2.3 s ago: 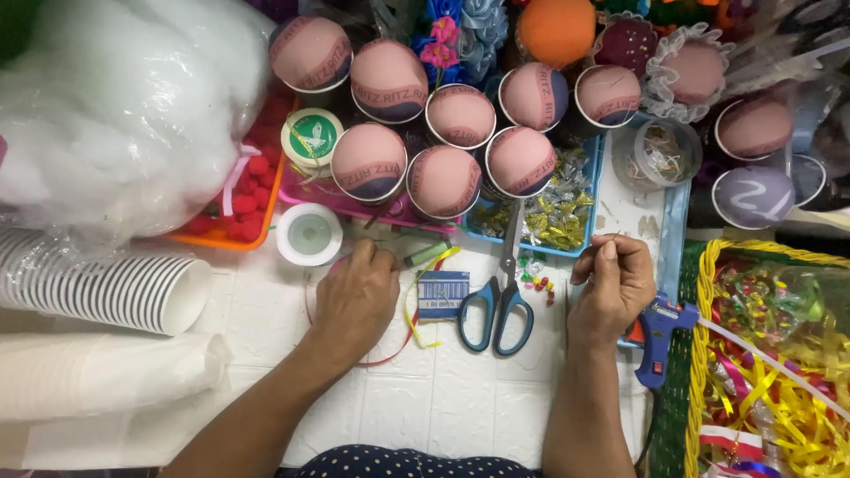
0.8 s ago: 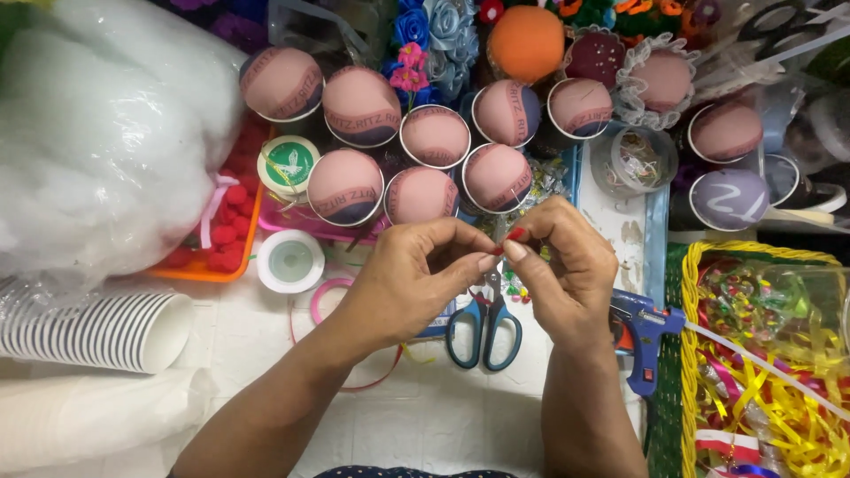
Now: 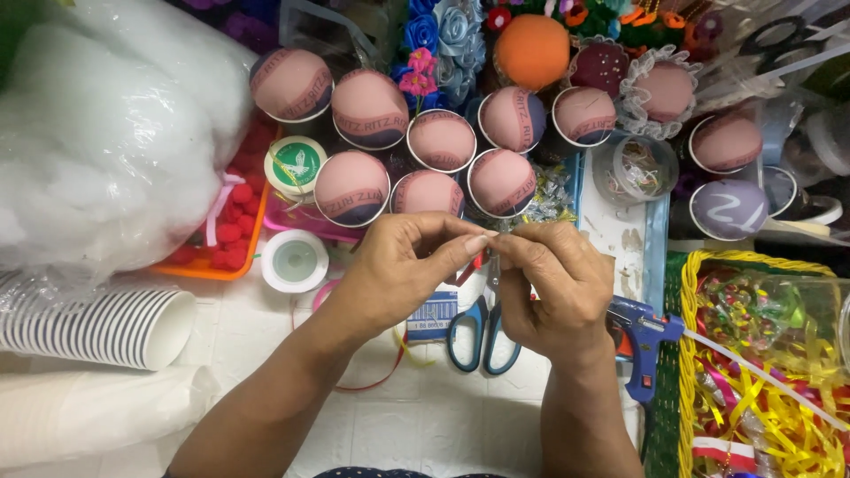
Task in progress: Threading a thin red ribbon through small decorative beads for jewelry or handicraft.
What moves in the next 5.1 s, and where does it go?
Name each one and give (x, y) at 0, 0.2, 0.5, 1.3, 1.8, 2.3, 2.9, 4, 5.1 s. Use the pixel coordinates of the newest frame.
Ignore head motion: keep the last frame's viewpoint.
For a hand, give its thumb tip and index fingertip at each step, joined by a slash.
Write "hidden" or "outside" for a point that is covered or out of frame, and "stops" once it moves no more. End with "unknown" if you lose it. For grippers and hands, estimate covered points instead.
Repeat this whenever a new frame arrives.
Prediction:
small red ribbon piece: (473, 258) (481, 239) (483, 242) (481, 259) (484, 253) (485, 259) (489, 260) (479, 251) (484, 261)
left hand: (480, 242)/(493, 240) (475, 251)/(487, 241) (472, 254)/(485, 244) (474, 244)/(491, 268) (481, 257)/(491, 255) (475, 265)/(486, 258) (485, 261)/(497, 256) (472, 252)/(483, 257) (480, 264)/(489, 270)
right hand: (511, 239)/(491, 250) (515, 238)/(489, 247) (507, 238)/(492, 229) (500, 245)/(493, 252) (497, 246)/(487, 252) (493, 246)/(490, 258) (501, 241)/(501, 261) (506, 259)/(489, 258) (501, 256)/(486, 265)

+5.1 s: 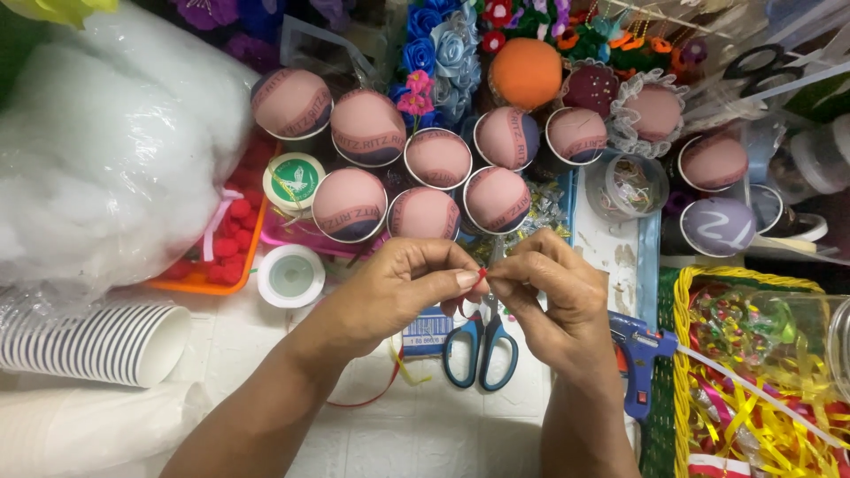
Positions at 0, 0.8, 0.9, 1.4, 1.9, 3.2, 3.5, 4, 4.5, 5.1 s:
small red ribbon piece: (479, 276) (478, 279) (478, 279) (477, 276) (477, 276) (465, 252) (460, 248) (461, 247) (485, 273) (490, 279)
needle with thread: hidden hidden hidden hidden hidden (514, 278) (540, 288) (563, 287) hidden hidden
left hand: (476, 279)/(485, 285) (476, 281)/(481, 287) (475, 279)/(479, 289) (470, 278)/(476, 287) (463, 277)/(472, 283) (455, 254)/(454, 267) (452, 248)/(454, 260) (454, 249)/(456, 259) (475, 274)/(481, 279) (485, 289)/(491, 282)
right hand: (496, 271)/(482, 280) (494, 273)/(481, 282) (494, 272)/(480, 280) (491, 271)/(477, 282) (488, 272)/(477, 285) (602, 302)/(600, 286) (673, 330)/(672, 309) (739, 337)/(736, 318) (529, 255)/(512, 251) (504, 275)/(504, 281)

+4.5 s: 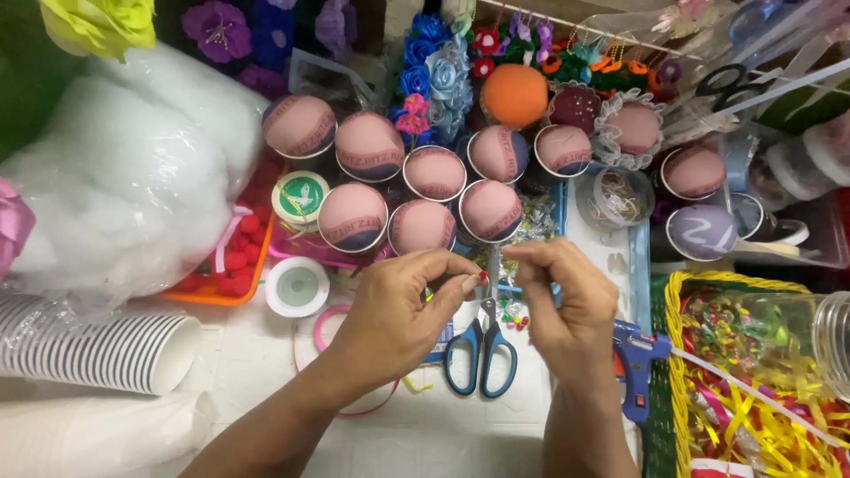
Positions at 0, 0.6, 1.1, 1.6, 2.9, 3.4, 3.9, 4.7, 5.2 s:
small red ribbon piece: (482, 278) (487, 283) (477, 275) (465, 292) (478, 285) (483, 286) stops
left hand: (472, 279)/(479, 284) (482, 292)/(488, 286) (469, 279)/(475, 289) (467, 275)/(475, 285) (473, 290)/(469, 305) (476, 298)/(485, 291) (479, 284)/(483, 292) (481, 287)/(480, 290) (479, 289)/(477, 298)
right hand: (522, 261)/(506, 258) (500, 279)/(500, 285) (493, 279)/(485, 282) (495, 286)/(476, 271) (496, 283)/(492, 290) (501, 281)/(498, 287) stops

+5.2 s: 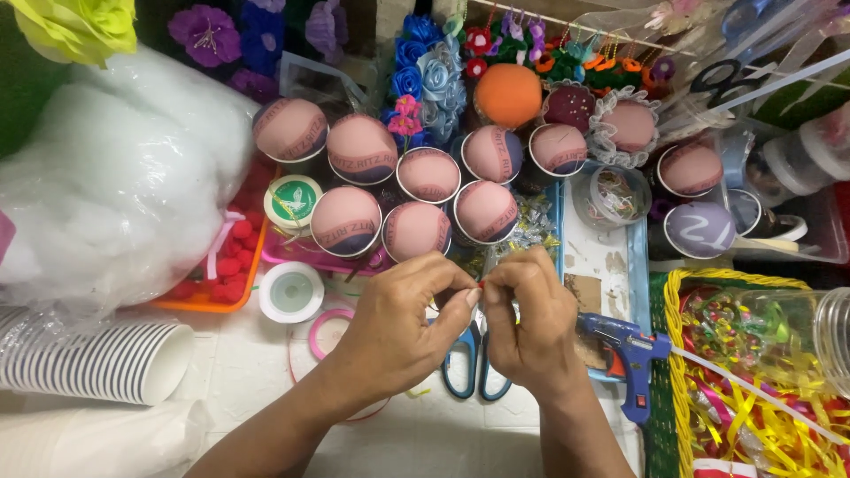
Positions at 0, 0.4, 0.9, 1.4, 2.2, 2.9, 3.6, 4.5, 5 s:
small red ribbon piece: (479, 285) (470, 282) (467, 273) (472, 271) (480, 272) (458, 279) (478, 295) (478, 286) (478, 286)
left hand: (472, 290)/(471, 299) (461, 284)/(469, 291) (458, 276)/(464, 286) (459, 271)/(466, 273) (465, 275)/(476, 273) (453, 268)/(468, 275) (470, 286)/(487, 293) (471, 278)/(490, 284) (472, 275)/(489, 291)
right hand: (494, 281)/(493, 286) (480, 283)/(480, 288) (483, 284)/(471, 271) (492, 290)/(488, 286) (499, 286)/(493, 293) (622, 261)/(686, 185) (540, 287)/(560, 201) (516, 268)/(516, 286) (517, 282)/(504, 286)

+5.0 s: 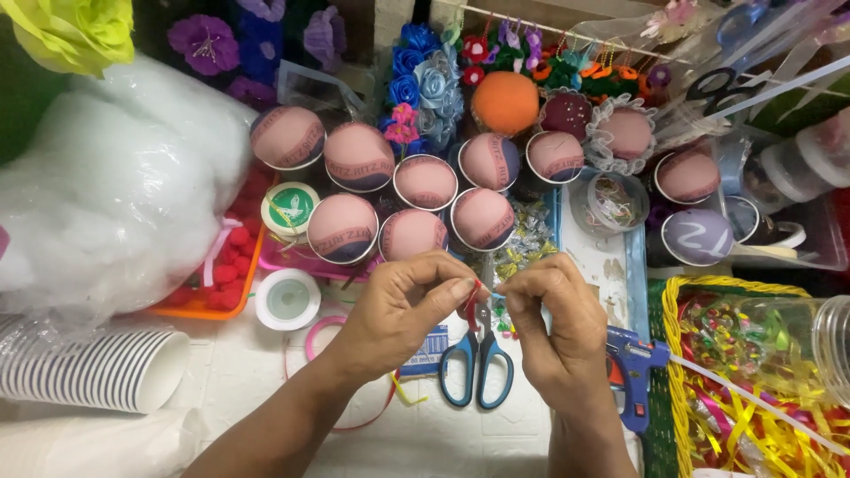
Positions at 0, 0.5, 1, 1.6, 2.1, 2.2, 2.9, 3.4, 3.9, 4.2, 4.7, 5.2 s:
small red ribbon piece: (474, 293) (472, 300) (472, 297) (471, 297) (468, 293) (468, 293) (471, 295) (470, 294) (471, 293) (473, 293) (471, 312) (436, 356)
left hand: (469, 282)/(485, 298) (471, 287)/(483, 307) (472, 288)/(479, 308) (467, 286)/(480, 299) (465, 278)/(477, 297) (464, 278)/(476, 298) (469, 281)/(476, 299) (468, 283)/(476, 303) (468, 283)/(477, 297) (469, 284)/(479, 297) (469, 296)/(480, 306) (435, 348)/(444, 358)
right hand: (513, 289)/(501, 293) (506, 286)/(499, 294) (502, 288)/(495, 295) (501, 290)/(496, 299) (510, 289)/(497, 290) (509, 289)/(496, 290) (509, 290)/(497, 294) (503, 288)/(491, 294) (495, 285)/(489, 297) (495, 287)/(493, 300) (499, 296)/(490, 281) (447, 367)/(434, 349)

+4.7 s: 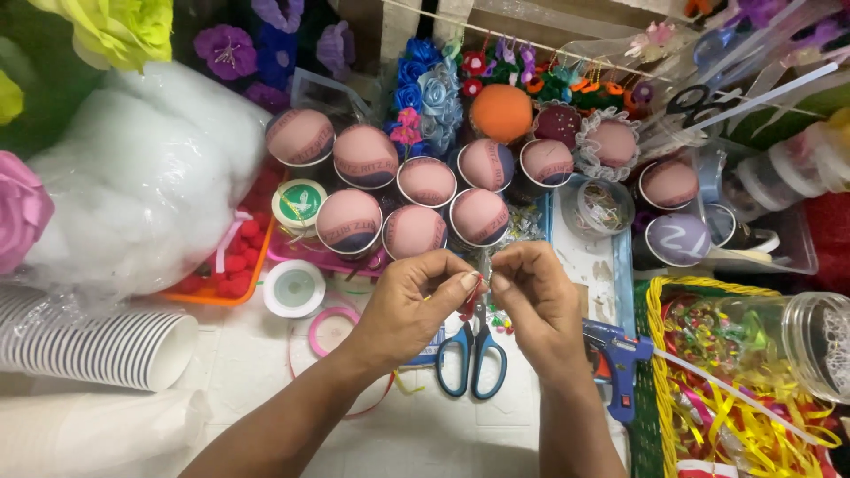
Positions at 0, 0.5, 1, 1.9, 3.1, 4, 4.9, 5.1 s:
small red ribbon piece: (474, 292) (443, 328) (433, 345) (425, 328) (447, 316) (453, 326) (447, 329) (445, 330)
left hand: (472, 277)/(482, 287) (441, 323)/(449, 333) (426, 336)/(432, 348) (418, 320)/(427, 324) (439, 321)/(441, 321) (450, 327)/(449, 330) (443, 335)/(443, 343) (441, 337)/(444, 336)
right hand: (500, 279)/(492, 265) (453, 335)/(442, 319) (495, 387)/(491, 392) (500, 321)/(481, 313) (456, 322)/(454, 329) (463, 324)/(460, 330) (455, 326)/(458, 334) (454, 326)/(457, 332)

